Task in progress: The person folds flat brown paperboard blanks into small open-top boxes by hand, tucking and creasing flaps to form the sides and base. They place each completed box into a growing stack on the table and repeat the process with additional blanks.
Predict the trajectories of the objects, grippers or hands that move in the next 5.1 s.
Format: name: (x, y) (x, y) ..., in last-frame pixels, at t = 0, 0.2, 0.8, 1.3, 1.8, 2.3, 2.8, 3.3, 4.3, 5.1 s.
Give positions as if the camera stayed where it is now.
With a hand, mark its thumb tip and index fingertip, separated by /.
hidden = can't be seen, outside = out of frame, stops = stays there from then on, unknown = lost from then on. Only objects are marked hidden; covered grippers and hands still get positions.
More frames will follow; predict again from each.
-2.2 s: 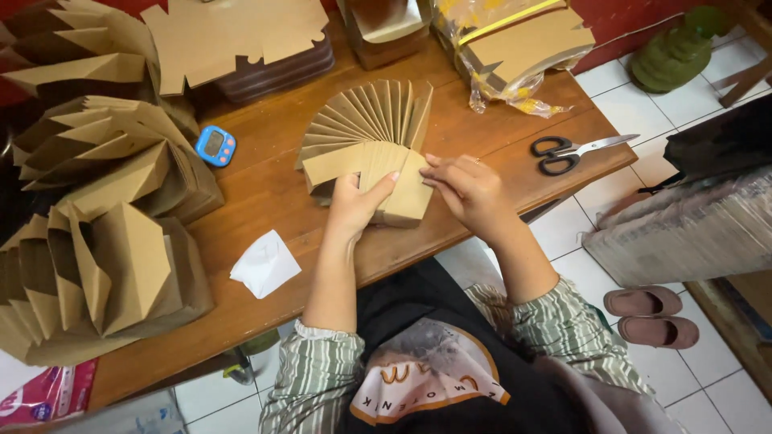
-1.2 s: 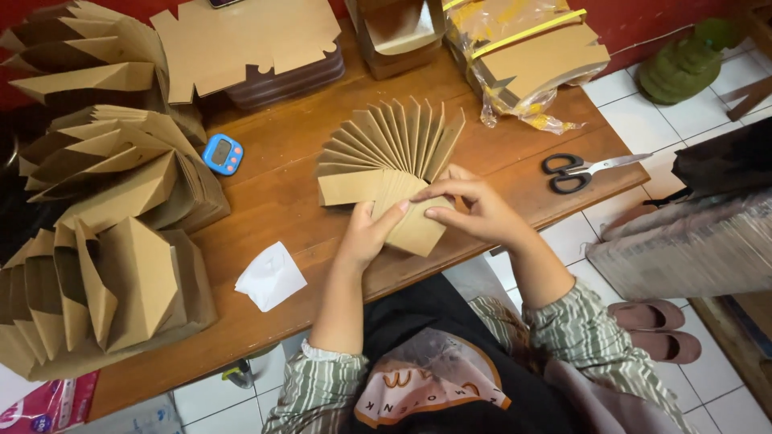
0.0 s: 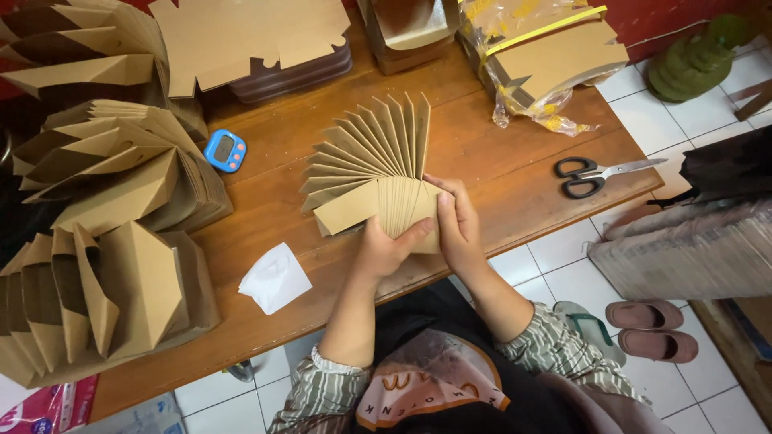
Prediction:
fanned stack of nested brown boxes: (381, 176) (380, 177) (419, 174) (462, 183) (442, 141) (413, 153) (413, 153) (412, 156) (495, 145) (454, 141)
left hand: (432, 224)/(404, 190) (433, 225)/(405, 188) (420, 257)/(406, 210) (413, 261)/(418, 222) (406, 205)/(376, 155) (392, 205)/(368, 182) (379, 197)/(387, 190) (385, 199)/(381, 195) (489, 252)/(423, 171) (457, 237)/(399, 188)
right hand: (444, 195)/(428, 179) (446, 196)/(427, 182) (488, 181)/(453, 174) (536, 164)/(508, 161) (479, 174)/(467, 174) (435, 197)/(423, 190) (413, 258)/(431, 186) (423, 252)/(436, 186) (501, 202)/(496, 185) (483, 216)/(470, 189)

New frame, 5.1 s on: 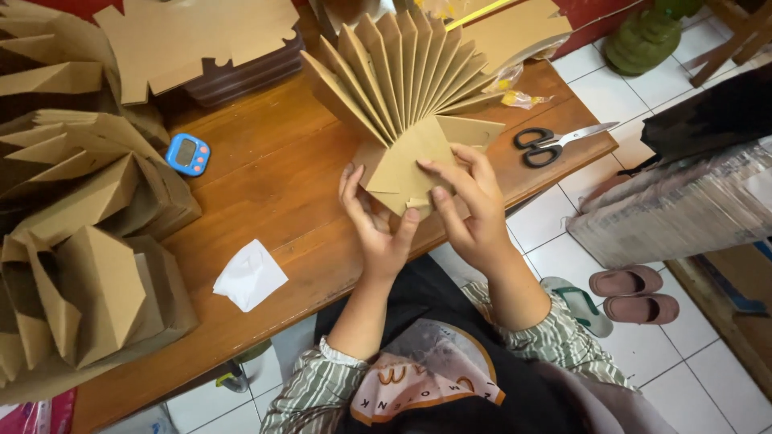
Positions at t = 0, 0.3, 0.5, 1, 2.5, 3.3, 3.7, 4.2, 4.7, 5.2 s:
fanned stack of nested brown boxes: (404, 116) (382, 119) (370, 120) (377, 119) (385, 131) stops
left hand: (420, 211)/(360, 169) (406, 219)/(341, 179) (405, 223)/(335, 183) (397, 220)/(334, 170) (405, 227)/(341, 170) (401, 226)/(341, 167) (399, 223)/(336, 165) (401, 220)/(338, 171) (373, 213)/(329, 177) (378, 218)/(332, 179)
right hand: (438, 184)/(423, 158) (423, 184)/(404, 179) (413, 184)/(393, 176) (404, 198)/(413, 193) (394, 212)/(405, 204) (394, 216)/(414, 200) (391, 207)/(407, 196) (403, 191)/(409, 171) (391, 193)/(382, 184) (399, 186)/(393, 177)

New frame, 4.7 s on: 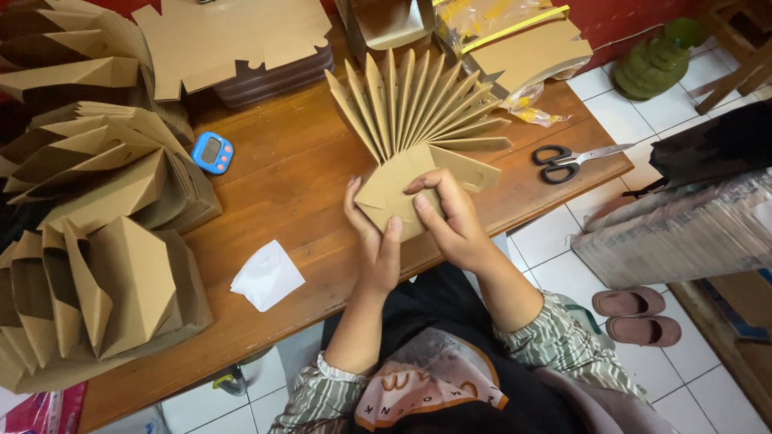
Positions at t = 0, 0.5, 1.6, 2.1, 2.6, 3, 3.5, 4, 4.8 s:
fanned stack of nested brown boxes: (414, 140) (411, 139) (415, 134) (503, 127) (474, 115) stops
left hand: (399, 217)/(357, 179) (403, 222)/(359, 182) (369, 206)/(377, 187) (425, 170)/(413, 147) (424, 167)/(412, 137) (384, 124)/(374, 91) (485, 29)/(499, 20) (493, 55)/(505, 46) (490, 63)/(499, 52)
right hand: (420, 197)/(411, 188) (426, 192)/(420, 182) (410, 224)/(420, 171) (477, 193)/(464, 194) (457, 179)/(444, 176) (538, 166)/(540, 179) (528, 76)/(525, 48) (523, 77)/(515, 51) (530, 74)/(520, 50)

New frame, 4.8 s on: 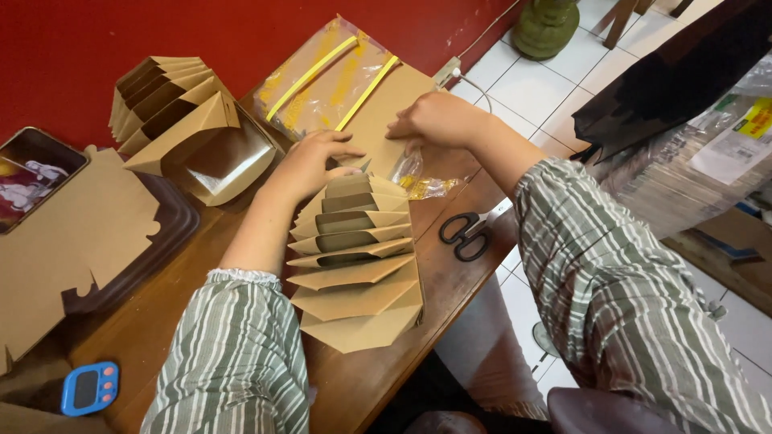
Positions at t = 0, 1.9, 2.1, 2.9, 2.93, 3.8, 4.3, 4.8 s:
fanned stack of nested brown boxes: (357, 260) (357, 260) (357, 260) (357, 260) (357, 260) (357, 260) (363, 234) (387, 218)
bunch of flat brown paperboard blanks: (379, 117) hidden (468, 304) (257, 431) (255, 427) (247, 412) stops
left hand: (358, 173)/(363, 155) outside/(207, 432) outside outside outside (237, 429)/(190, 393) (347, 293)/(312, 271) (391, 285)/(341, 266)

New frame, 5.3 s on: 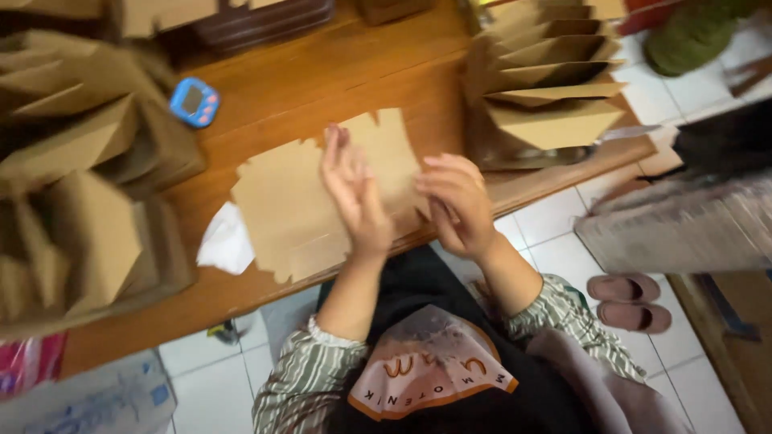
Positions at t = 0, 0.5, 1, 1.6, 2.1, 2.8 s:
bunch of flat brown paperboard blanks: (326, 197) (328, 199) (331, 196) (346, 170) (347, 165) (340, 148)
left hand: (368, 171)/(330, 136) (277, 218)/(260, 192) (263, 219)/(243, 196) (270, 193)/(255, 170) (260, 189)/(246, 167) (243, 186)/(210, 158)
right hand: (429, 206)/(415, 189) (400, 171)/(409, 138) (403, 174)/(409, 145) (412, 144)/(425, 117) (416, 141)/(425, 116) (441, 125)/(448, 86)

